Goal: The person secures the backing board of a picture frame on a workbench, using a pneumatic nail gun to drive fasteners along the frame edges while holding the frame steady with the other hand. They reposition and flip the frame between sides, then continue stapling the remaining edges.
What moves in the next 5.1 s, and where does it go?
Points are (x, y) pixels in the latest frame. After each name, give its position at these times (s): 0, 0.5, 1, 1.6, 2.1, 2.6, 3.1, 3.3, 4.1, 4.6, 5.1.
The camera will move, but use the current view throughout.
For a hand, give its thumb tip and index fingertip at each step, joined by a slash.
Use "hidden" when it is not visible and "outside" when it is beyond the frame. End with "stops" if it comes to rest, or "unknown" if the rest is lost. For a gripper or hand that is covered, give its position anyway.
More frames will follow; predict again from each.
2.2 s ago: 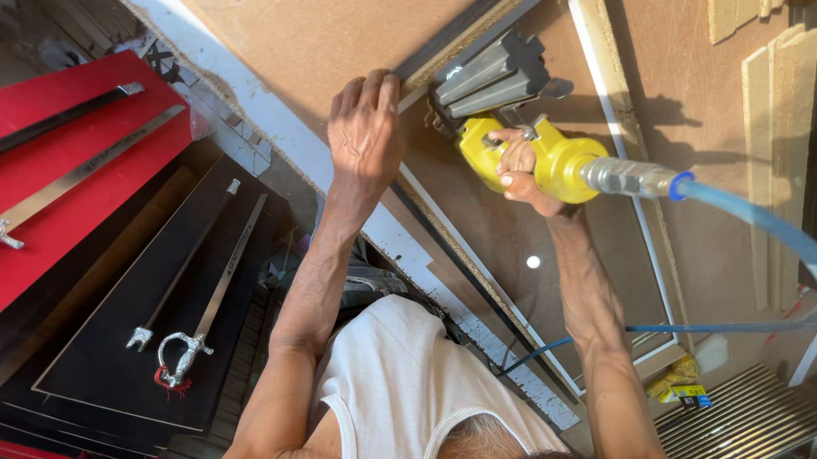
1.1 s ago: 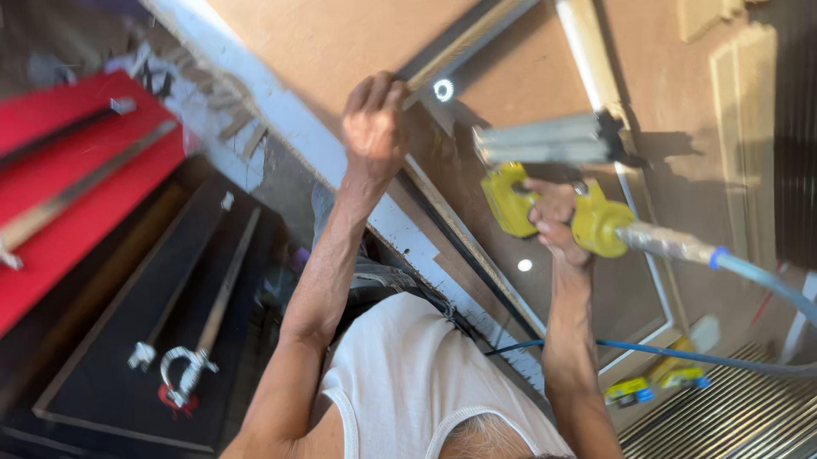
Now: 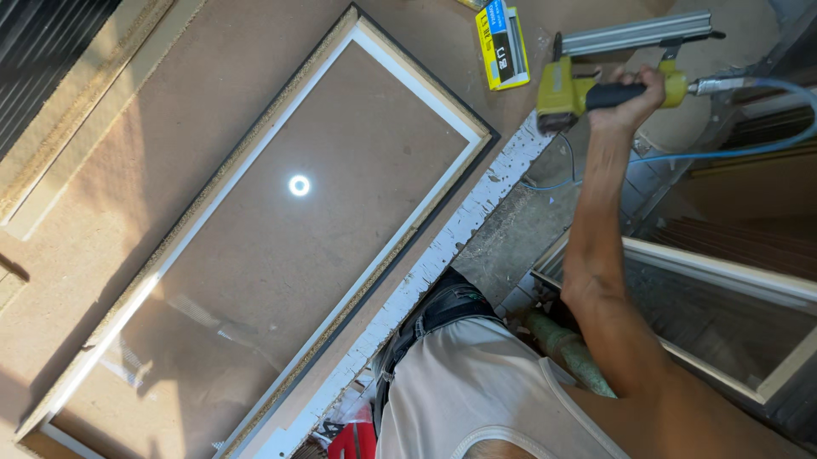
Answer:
yellow pneumatic nail gun: (615, 79) (580, 45) stops
glass picture frame with wooden sides: (262, 249) (262, 249) (290, 247) (335, 271) (350, 287) (276, 340) (334, 302) (392, 284) (498, 311) (590, 378) (602, 301)
left hand: (125, 401)/(94, 405) (141, 340)/(101, 337) (191, 253)/(161, 251) (231, 293)/(212, 297) (236, 367)/(242, 391) outside outside/(311, 450) (283, 443)/(310, 420) (452, 235)/(464, 260) (655, 276)/(622, 284) (698, 252)/(672, 254)
right hand: (655, 61)/(650, 69) (582, 41)/(566, 47) (430, 284)/(428, 285) (392, 338)/(389, 332) (456, 295)/(422, 322) (458, 262)/(422, 296) (482, 220)/(468, 217) (511, 215)/(487, 204) (643, 383)/(623, 369) outside (591, 385)/(600, 371)

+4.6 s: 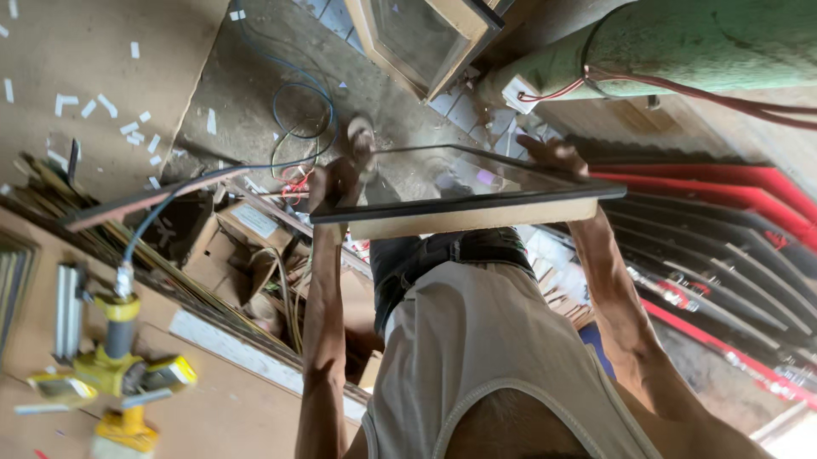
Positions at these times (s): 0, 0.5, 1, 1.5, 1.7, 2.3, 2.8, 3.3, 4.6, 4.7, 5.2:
glass picture frame with wooden sides: (460, 189) (386, 161) (371, 126) (409, 77) (419, 53) (420, 39) (419, 23) (386, 28) stops
left hand: (312, 168)/(336, 186) (286, 68)/(297, 103) outside/(286, 54) outside outside outside outside outside (341, 446)/(340, 450) (346, 448)/(346, 452) (347, 446)/outside
right hand: (574, 186)/(551, 164) (462, 200)/(447, 186) (433, 163)/(436, 144) (442, 91)/(464, 78) (460, 69)/(464, 62) (514, 53)/(540, 25) outside outside (197, 390)/(190, 390) (173, 440)/(164, 440) outside

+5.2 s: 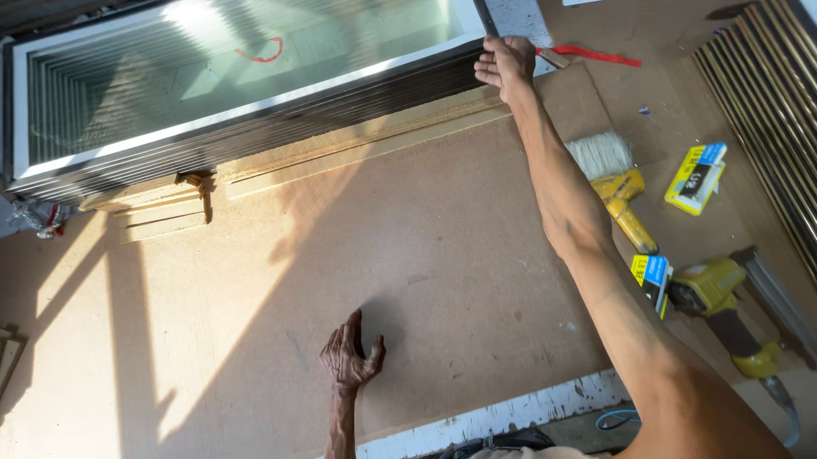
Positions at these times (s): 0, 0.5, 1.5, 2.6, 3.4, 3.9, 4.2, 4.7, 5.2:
yellow pneumatic nail gun: (734, 319) (734, 319) (734, 319) (734, 319) (734, 319) (734, 319) (734, 319) (745, 317) (700, 387)
black and white glass picture frame: (249, 70) (243, 65) (353, 254) (338, 324) (340, 325) (357, 318) (366, 322) (360, 320) (332, 331)
left hand: (379, 334)/(357, 310) (378, 334)/(357, 310) (129, 209)/(110, 218) (133, 395)/(126, 390) (319, 252)/(312, 246) (408, 281)/(414, 271) (564, 354)/(575, 349) (564, 348)/(573, 334) (349, 226)/(342, 212)
right hand: (479, 31)/(483, 37) (482, 41)/(485, 41) (644, 332)/(638, 331) (584, 333)/(594, 329) (431, 400)/(424, 404) (502, 390)/(500, 384) (734, 339)/(721, 329) (790, 313)/(770, 302) (723, 390)/(728, 382)

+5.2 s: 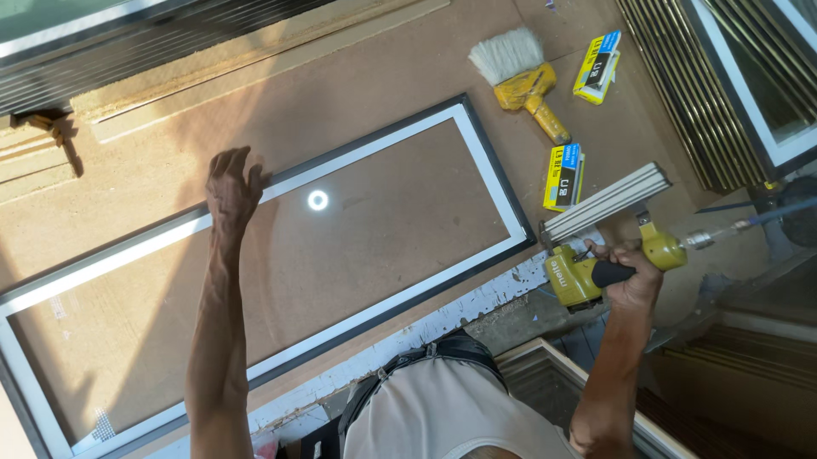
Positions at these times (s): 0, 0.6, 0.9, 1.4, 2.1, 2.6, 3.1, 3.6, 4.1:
yellow pneumatic nail gun: (610, 249) (589, 222) (593, 223) (589, 214) (587, 217) (588, 220) stops
long wooden strip: (262, 61) (249, 76) (260, 70) (286, 112) (262, 136) (273, 192) (300, 186) (305, 187) (307, 188)
left hand: (263, 159)/(251, 143) (282, 91)/(259, 66) (287, 82)/(255, 63) (290, 104)/(284, 98) (275, 124)/(273, 124) (291, 186)/(295, 190) (291, 185)/(298, 188) (346, 168)/(349, 165) (347, 168)/(351, 169)
right hand: (625, 252)/(628, 244) (589, 232)/(611, 221) (593, 232)/(609, 225) (588, 225)/(606, 217) (585, 225)/(602, 217) (588, 230)/(606, 221) (589, 231)/(603, 224) (587, 236)/(602, 229) (588, 239)/(602, 229)

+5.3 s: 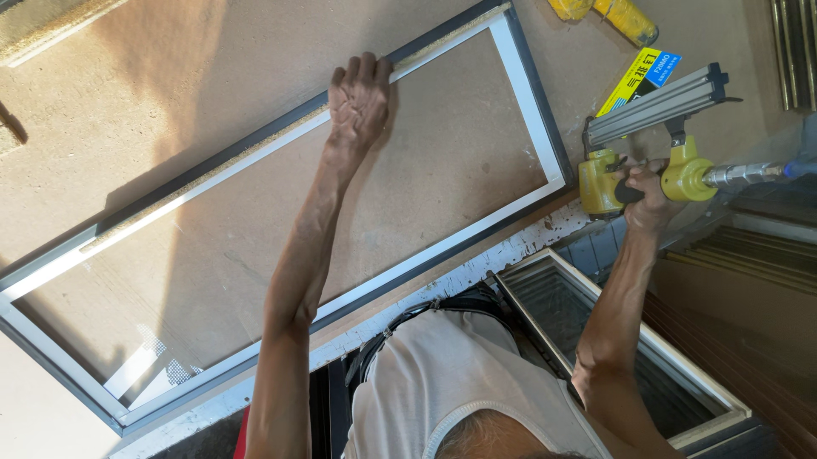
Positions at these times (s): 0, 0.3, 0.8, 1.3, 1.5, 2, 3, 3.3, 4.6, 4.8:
yellow pneumatic nail gun: (645, 156) (645, 160) (646, 159) (666, 129) (606, 91) (564, 58) (546, 74) (544, 87) (453, 113) (452, 131)
long wooden strip: (304, 122) (307, 123) (305, 125) (298, 125) (297, 129) (297, 136) (295, 141) (292, 141) (268, 145) (274, 141)
left hand: (374, 77)/(381, 74) (393, 69)/(400, 61) (391, 73)/(400, 64) (402, 67)/(407, 59) (408, 63)/(414, 53) (416, 66)/(422, 54) (418, 65)/(424, 54) (421, 66)/(425, 56) (340, 108)/(347, 97) (340, 101)/(345, 95)
right hand: (638, 170)/(659, 159) (635, 176)/(652, 165) (637, 180)/(657, 166) (655, 156)/(673, 143) (603, 115)/(615, 106) (560, 74)/(571, 60) (543, 90)/(554, 82) (541, 104)/(549, 102) (455, 134)/(459, 124) (450, 151)/(457, 138)

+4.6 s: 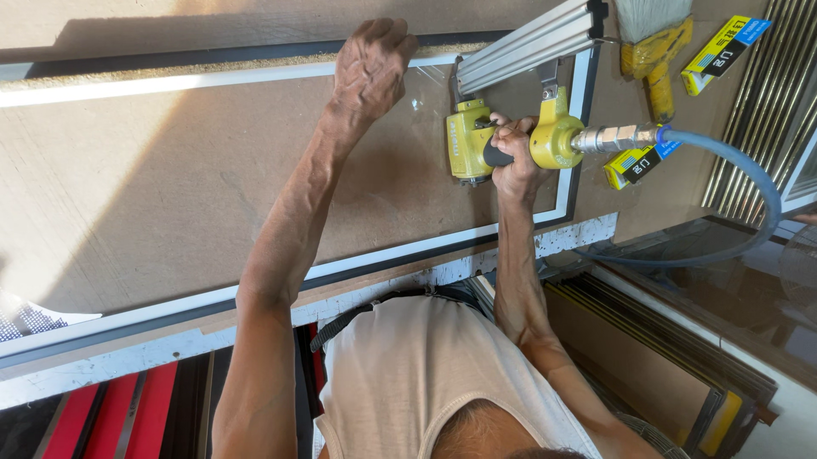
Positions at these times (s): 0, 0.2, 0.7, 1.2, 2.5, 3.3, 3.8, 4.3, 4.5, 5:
yellow pneumatic nail gun: (517, 117) (512, 134) (426, 131) (412, 131) (248, 146) (247, 146) (252, 132) stops
long wooden strip: (300, 61) (307, 60) (352, 52) (363, 57) (374, 55) (378, 48) (330, 52) stops
left hand: (392, 58)/(405, 51) (394, 51)/(404, 47) (288, 53)/(301, 52) (315, 59)/(324, 58) (231, 70)/(221, 55) (232, 67)/(218, 59) unknown
right hand: (509, 137)/(518, 130) (501, 152)/(514, 143) (418, 145)/(430, 138) (409, 151)/(421, 140) (248, 169)/(257, 159) (249, 171)/(259, 161) (248, 153)/(258, 145) (249, 146)/(261, 130) (249, 147)/(262, 133) (251, 141)/(263, 125)

